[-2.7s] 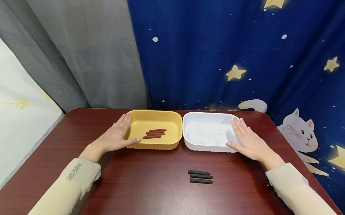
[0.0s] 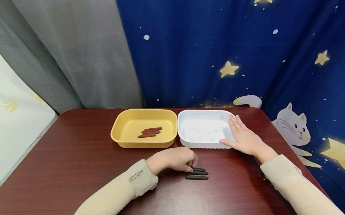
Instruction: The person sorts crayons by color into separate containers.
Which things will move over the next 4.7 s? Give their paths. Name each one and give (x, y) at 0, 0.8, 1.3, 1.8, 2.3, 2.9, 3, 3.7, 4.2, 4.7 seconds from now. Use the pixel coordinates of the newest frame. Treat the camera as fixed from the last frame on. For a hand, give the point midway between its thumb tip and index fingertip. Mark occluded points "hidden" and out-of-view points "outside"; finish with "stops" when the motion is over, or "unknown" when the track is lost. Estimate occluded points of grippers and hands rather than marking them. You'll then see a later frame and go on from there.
black crayon: (197, 170) (200, 163) (201, 143) (203, 134) (205, 133) (204, 136) stops
left hand: (188, 171) (192, 163) (193, 144) (195, 134) (197, 133) (196, 132) (196, 132) (200, 142) (199, 161) (193, 174)

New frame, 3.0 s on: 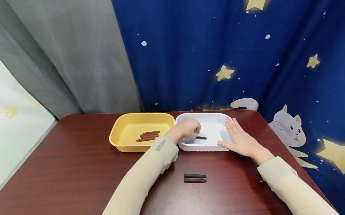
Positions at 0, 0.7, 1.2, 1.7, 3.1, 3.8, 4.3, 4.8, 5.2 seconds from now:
black crayon: (195, 176) (195, 176) (195, 176) (195, 176) (204, 169) (206, 155) (207, 141) (205, 131) (204, 134)
left hand: (194, 134) (197, 144) (196, 163) (190, 176) (196, 169) (200, 155) (200, 141) (199, 132) (197, 134)

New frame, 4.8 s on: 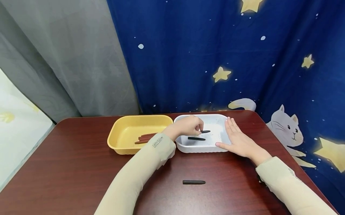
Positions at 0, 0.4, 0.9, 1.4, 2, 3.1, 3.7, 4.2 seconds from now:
black crayon: (203, 132) (201, 134) (199, 137) stops
left hand: (197, 133) (196, 135) (193, 136) (194, 137) (195, 142) (198, 184) (197, 186) (198, 182)

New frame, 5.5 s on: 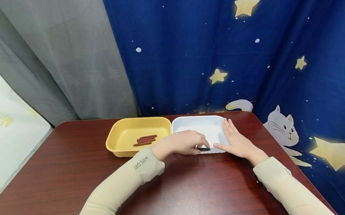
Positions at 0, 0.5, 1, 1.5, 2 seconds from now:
black crayon: (202, 149) (199, 138) (199, 137) (196, 137) (197, 138)
left hand: (202, 152) (198, 139) (197, 137) (191, 137) (192, 137)

